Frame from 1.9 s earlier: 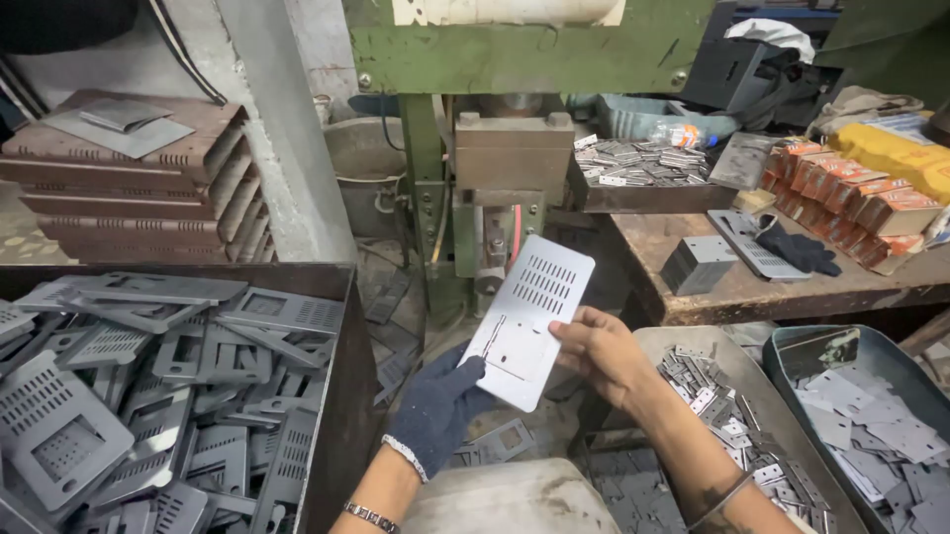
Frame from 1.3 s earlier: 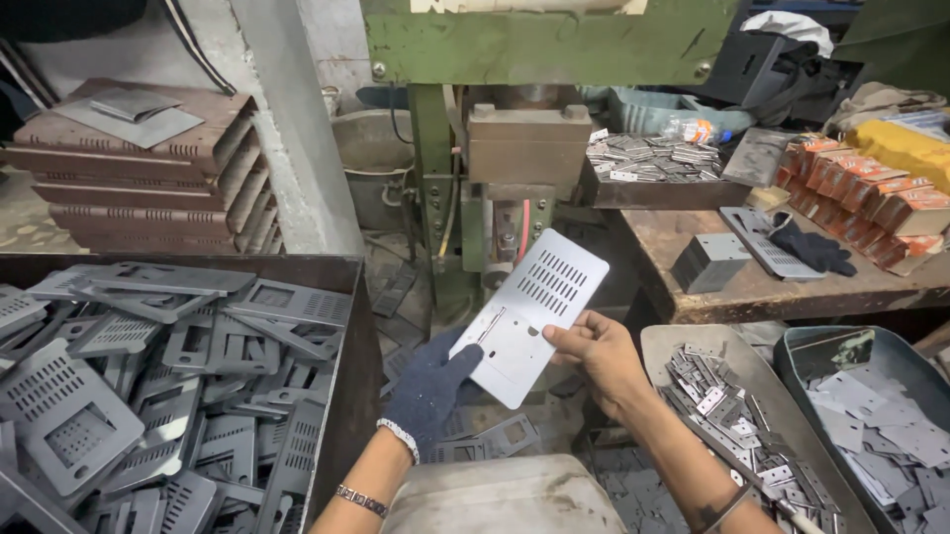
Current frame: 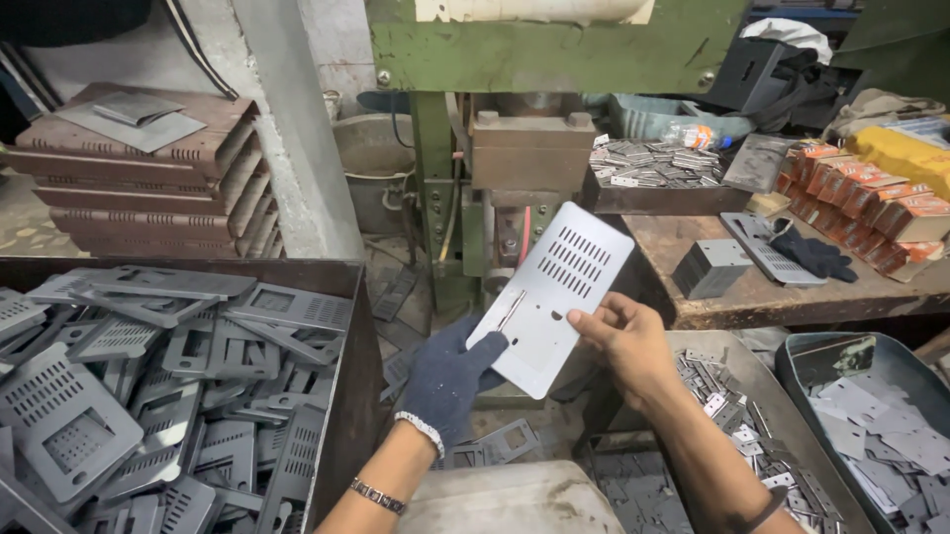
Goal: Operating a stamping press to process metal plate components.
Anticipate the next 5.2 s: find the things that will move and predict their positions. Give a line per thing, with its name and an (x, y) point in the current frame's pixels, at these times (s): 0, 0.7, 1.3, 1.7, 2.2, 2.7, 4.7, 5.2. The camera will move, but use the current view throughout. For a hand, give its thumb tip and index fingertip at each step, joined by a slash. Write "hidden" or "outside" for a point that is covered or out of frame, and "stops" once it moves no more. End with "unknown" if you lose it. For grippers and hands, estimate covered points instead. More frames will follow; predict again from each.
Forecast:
grey slotted metal panel: (549, 300) (523, 245) (523, 252) (524, 253) (525, 250) (522, 250) hidden hidden
grey slotted metal panel: hidden hidden hidden hidden hidden hidden (184, 378) (85, 310)
left hand: (498, 336)/(505, 322) (489, 265)/(488, 263) (492, 259)/(494, 255) (498, 252)/(495, 247) (498, 264)/(504, 249) (501, 264)/(506, 246) (106, 362)/(107, 343) (50, 345)/(101, 308)
right hand: (574, 318)/(574, 304) (548, 232)/(556, 237) (548, 228)/(562, 235) (556, 222)/(564, 226) (557, 219)/(565, 224) (563, 222)/(563, 223) unknown

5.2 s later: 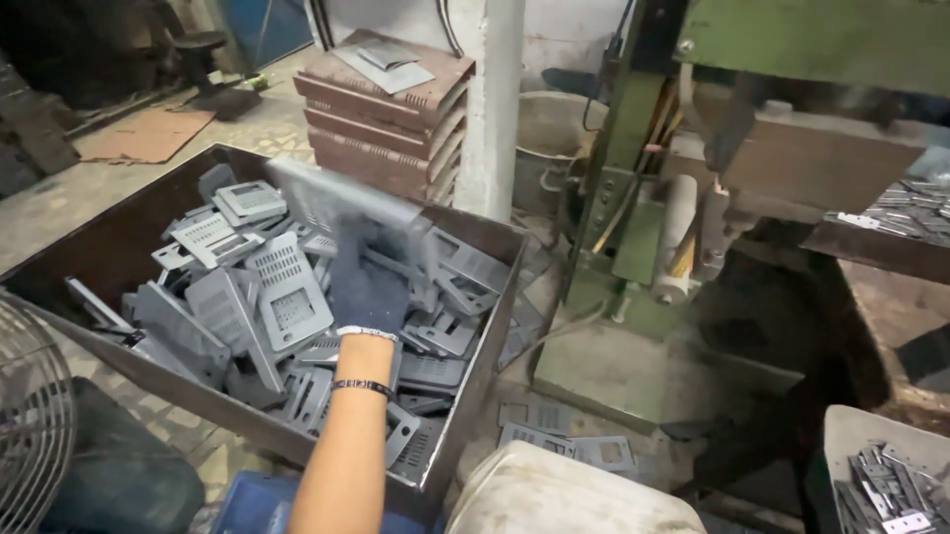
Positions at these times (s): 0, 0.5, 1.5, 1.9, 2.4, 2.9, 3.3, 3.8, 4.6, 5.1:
grey slotted metal panel: (353, 212) (496, 255) (655, 323) (652, 305) (653, 287) (658, 281) (657, 278) (664, 267) (678, 220) (674, 222)
small metal hinge: hidden hidden (682, 370) (690, 352) (691, 331) (699, 326) (702, 320) (711, 308) (724, 244) (717, 249)
left hand: (327, 231)/(363, 214) (478, 265)/(503, 248) (648, 368)/(655, 357) (645, 349)/(649, 328) (640, 330)/(644, 308) (633, 315)/(644, 300) (638, 315)/(648, 312) (646, 305)/(651, 293) (675, 238)/(672, 233) (670, 242)/(663, 234)

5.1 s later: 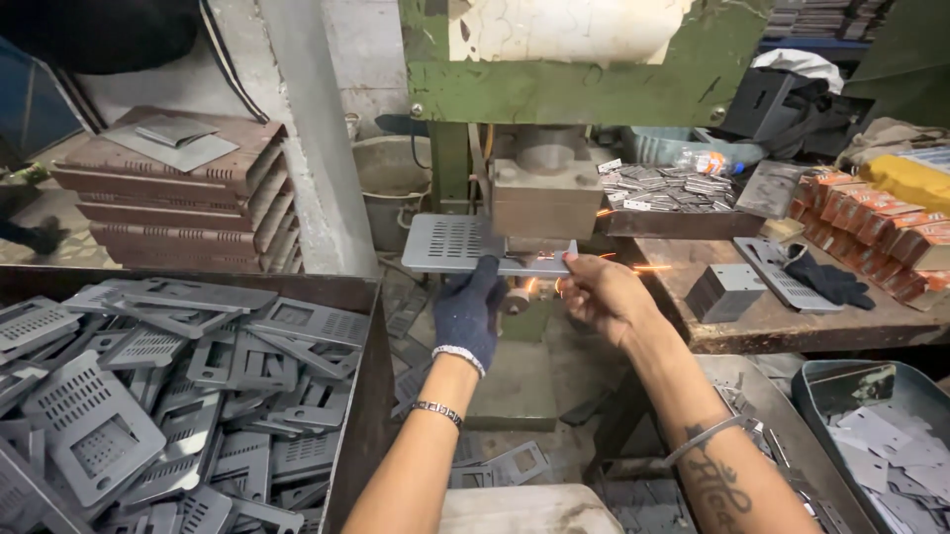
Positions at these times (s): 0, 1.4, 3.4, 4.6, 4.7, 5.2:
grey slotted metal panel: (488, 245) (489, 245) (541, 425) (571, 352) (572, 349) (573, 345)
small metal hinge: (528, 260) (529, 257) (513, 452) (534, 371) (535, 368) (536, 364)
small grey metal cover plate: hidden hidden (686, 279) (565, 383) (566, 380) (567, 376)
left hand: (489, 263)/(483, 256) (457, 260)/(455, 256) (500, 469)/(512, 438) (528, 399)/(539, 383) stops
right hand: (573, 259)/(568, 262) (582, 265)/(579, 269) (696, 308)/(739, 270) (586, 365)/(585, 361) (586, 363)/(585, 357) (588, 357)/(587, 352)

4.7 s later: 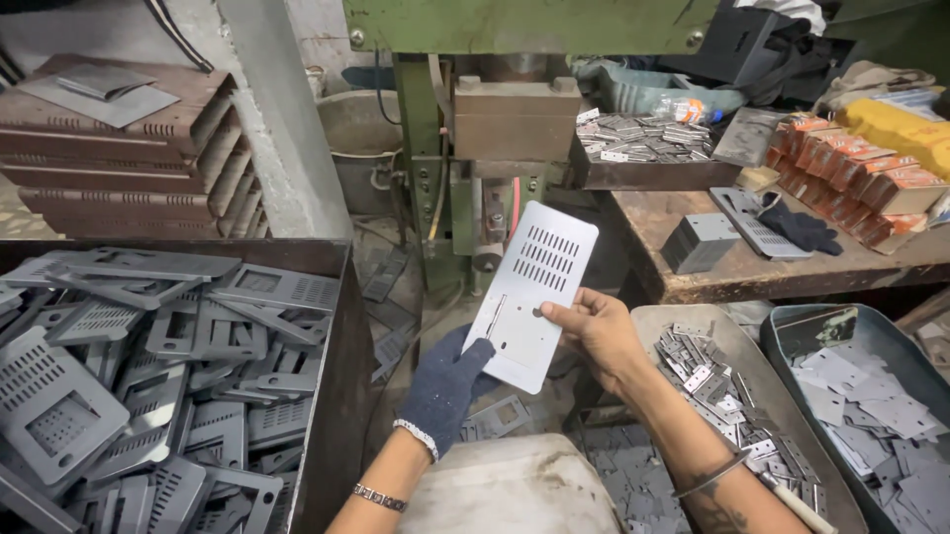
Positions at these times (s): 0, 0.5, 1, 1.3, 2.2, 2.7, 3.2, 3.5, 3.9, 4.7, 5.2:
grey slotted metal panel: (531, 295) (532, 291) (531, 287) (531, 288) (539, 254) (508, 220) (504, 231) (501, 229) (508, 226) stops
small metal hinge: (494, 316) (495, 311) (494, 308) (493, 311) (499, 271) (478, 226) hidden hidden hidden hidden hidden
small grey metal cover plate: (525, 326) (526, 322) (525, 318) (524, 321) (532, 286) (510, 232) (509, 236) (506, 228) (512, 226) (515, 215) (511, 218)
left hand: (485, 344)/(496, 330) (487, 340)/(498, 328) (485, 336)/(498, 326) (485, 336)/(496, 325) (494, 297)/(501, 284) (479, 246)/(493, 247) (480, 244)/(491, 244) (491, 258)/(479, 234) (497, 251)/(490, 231) (499, 240)/(473, 211) (495, 238)/(489, 228)
right hand: (546, 308)/(546, 303) (548, 303)/(547, 298) (547, 303)/(548, 293) (546, 304)/(547, 294) (559, 263)/(560, 254) (530, 207)/(543, 213) (526, 206)/(531, 207) (526, 204)/(535, 207) (543, 197)/(543, 200) (543, 184)/(545, 190) (544, 187)/(543, 193)

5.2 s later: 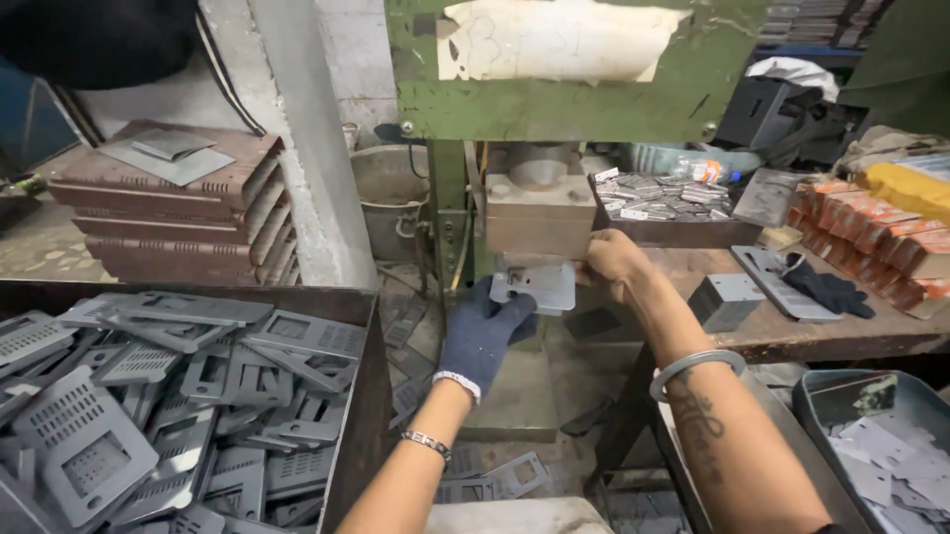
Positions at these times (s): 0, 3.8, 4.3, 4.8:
grey slotted metal panel: hidden (208, 364) (298, 349) (453, 383)
left hand: (527, 300)/(520, 289) (182, 379)/(198, 360) (243, 351)/(271, 328) (431, 404)/(434, 370)

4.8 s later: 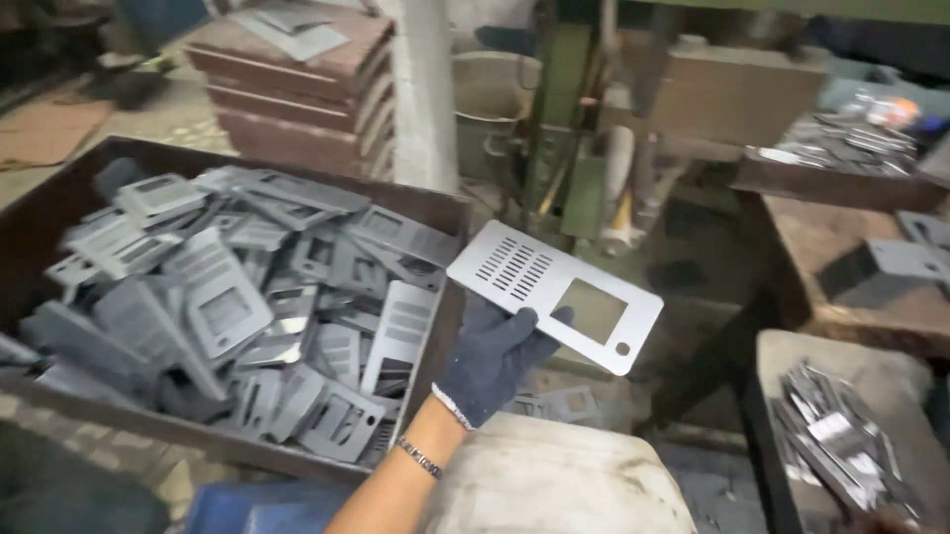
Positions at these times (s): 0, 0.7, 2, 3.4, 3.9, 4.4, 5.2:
grey slotted metal panel: (554, 295) (624, 309) (606, 281) (596, 238) (621, 175) (616, 181) (635, 186)
small metal hinge: hidden (654, 351) (644, 324) (644, 269) (665, 197) (662, 203) (679, 207)
left hand: (529, 311)/(534, 279) (614, 348)/(621, 336) (593, 317)/(596, 287) (588, 278)/(581, 250) (618, 198)/(609, 186) (614, 204)/(602, 195) (587, 194)/(582, 185)
right hand: (917, 488)/(911, 488) (666, 369)/(668, 348) (676, 328)/(659, 325) (705, 300)/(696, 301) (719, 213)/(712, 217) (716, 215)/(709, 218) (740, 224)/(730, 229)

